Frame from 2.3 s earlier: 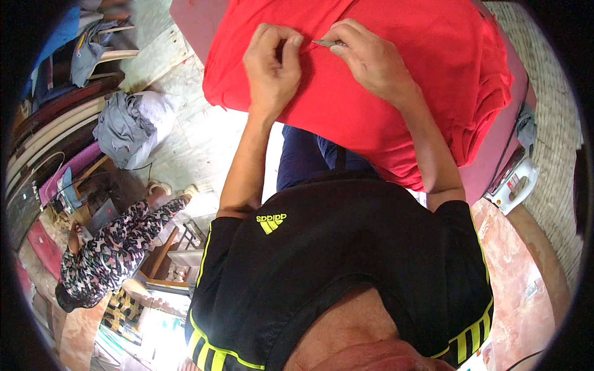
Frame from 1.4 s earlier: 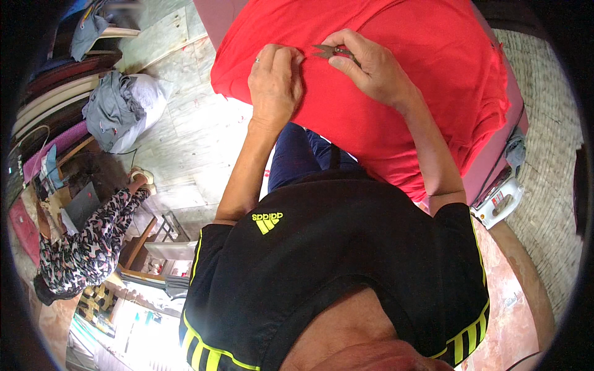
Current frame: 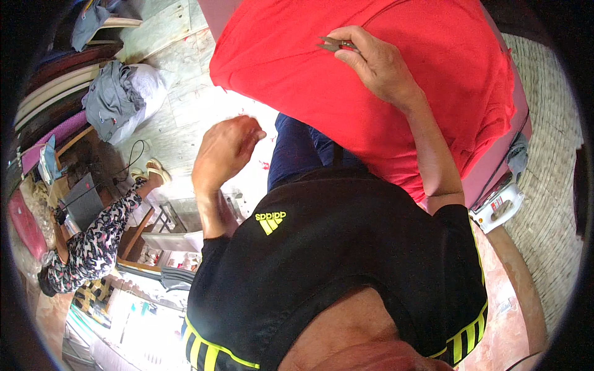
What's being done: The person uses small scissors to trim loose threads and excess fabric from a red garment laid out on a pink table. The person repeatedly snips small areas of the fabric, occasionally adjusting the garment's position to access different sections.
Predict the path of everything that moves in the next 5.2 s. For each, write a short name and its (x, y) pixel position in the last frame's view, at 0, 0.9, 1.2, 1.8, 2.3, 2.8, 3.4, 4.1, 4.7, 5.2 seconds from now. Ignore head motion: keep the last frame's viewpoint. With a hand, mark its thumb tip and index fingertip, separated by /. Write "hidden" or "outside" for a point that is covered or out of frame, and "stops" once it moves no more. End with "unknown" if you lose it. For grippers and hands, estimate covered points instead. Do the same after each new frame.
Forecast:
small metal thread snips: (336, 45) (353, 43) (386, 54) (400, 53) (385, 42) (385, 33) (388, 44) (381, 31) (362, 55) (355, 70)
red sleeveless garment: (357, 79) (362, 70) (370, 78) (387, 87) (390, 83) (399, 79) (410, 75) (407, 70) (394, 76) (398, 78)
left hand: (261, 126)/(253, 124) (246, 68)/(244, 71) (221, 103)/(212, 105) (338, 76)/(329, 54) (356, 45)/(369, 22) (358, 35)/(370, 17) (349, 23)/(366, 15) outside (323, 26)/(326, 20) (314, 20)/(322, 15)
right hand: (336, 53)/(331, 40) (351, 47)/(344, 34) (370, 53)/(373, 34) (382, 51)/(382, 34) (371, 46)/(375, 29) (368, 31)/(372, 23) (372, 50)/(387, 31) (378, 32)/(381, 25) (363, 57)/(361, 41) (358, 69)/(355, 57)

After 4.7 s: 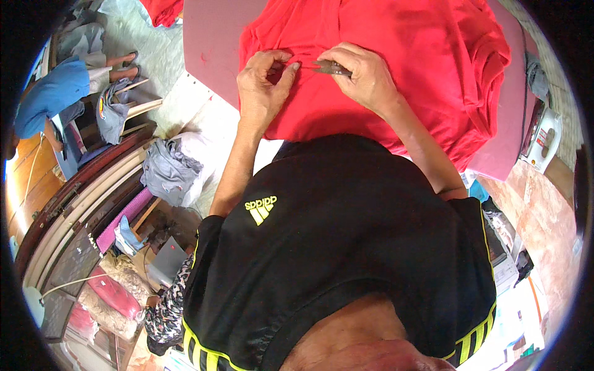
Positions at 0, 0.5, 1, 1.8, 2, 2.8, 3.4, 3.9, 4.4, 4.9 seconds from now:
small metal thread snips: (331, 68) (332, 84) (332, 86) (335, 84) (336, 80) (347, 39) (329, 42) (350, 41) stops
left hand: (289, 63)/(289, 57) (280, 62)/(283, 55) (298, 65)/(298, 58) (284, 58)/(287, 51) (290, 64)/(294, 54) (319, 60)/(320, 50) (315, 58)/(318, 48) (289, 55)/(290, 29) (296, 71)/(292, 66) (325, 65)/(313, 53)
right hand: (333, 68)/(323, 58) (334, 81)/(326, 73) (340, 82)/(327, 72) (334, 83)/(326, 71) (331, 80)/(325, 67) (339, 44)/(337, 39) (330, 47)/(325, 42) (330, 55)/(322, 44) (339, 55)/(334, 55) (340, 55)/(329, 51)

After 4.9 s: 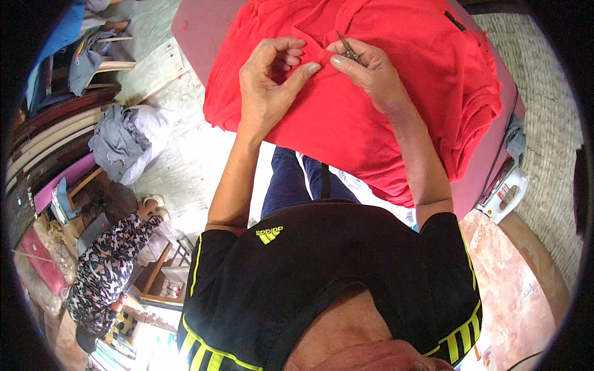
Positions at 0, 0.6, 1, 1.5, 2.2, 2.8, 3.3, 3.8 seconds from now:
small metal thread snips: (350, 51) (358, 71) (336, 68) (353, 69) (354, 67) (341, 77) (310, 104) (316, 96)
red sleeveless garment: (348, 93) (347, 98) (344, 102) (346, 101) (347, 96) (362, 105) (352, 87) (348, 89)
left hand: (312, 65)/(305, 49) (315, 60)/(314, 58) (308, 64)/(308, 63) (309, 68)/(307, 58) (293, 61)/(290, 59) (281, 52)/(296, 38) (259, 73)/(273, 67) (279, 80)/(277, 70)
right hand: (332, 60)/(322, 53) (338, 71)/(345, 44) (336, 78)/(337, 63) (335, 73)/(343, 62) (339, 71)/(347, 65) (332, 78)/(330, 67) (319, 101)/(306, 86) (302, 96)/(309, 78)

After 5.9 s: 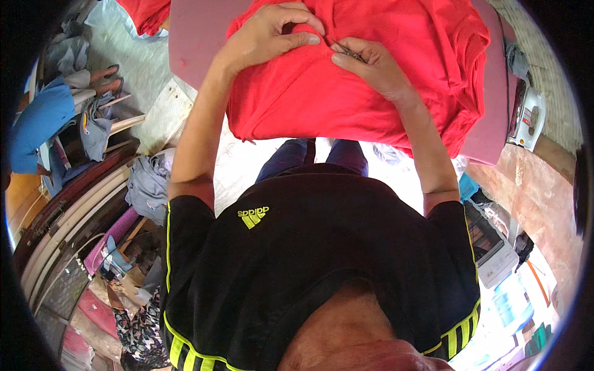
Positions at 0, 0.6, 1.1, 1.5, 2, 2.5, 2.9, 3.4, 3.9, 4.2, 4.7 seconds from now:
small metal thread snips: (350, 53) (364, 60) (370, 70) (356, 78) (384, 21) (376, 9) outside outside (289, 11) (300, 15) (294, 13)
red sleeveless garment: (353, 79) (354, 75) (355, 86) (361, 71) (365, 57) (364, 56) (365, 57) (344, 52) (325, 55) stops
left hand: (301, 47)/(319, 27) (277, 79)/(277, 75) (298, 91)/(299, 89) (310, 72)/(331, 50) (283, 69)/(294, 57) (275, 70)/(286, 55) (266, 52)/(278, 35) (358, 98)/(369, 90) (258, 60)/(249, 56) (266, 47)/(247, 42) (251, 24)/(253, 27)
right hand: (331, 58)/(334, 61) (345, 68)/(346, 68) (350, 75)/(351, 71) (343, 80)/(338, 71) (353, 19)/(353, 4) outside outside outside (273, 19)/(266, 6) (287, 25)/(284, 12) (274, 24)/(274, 7)

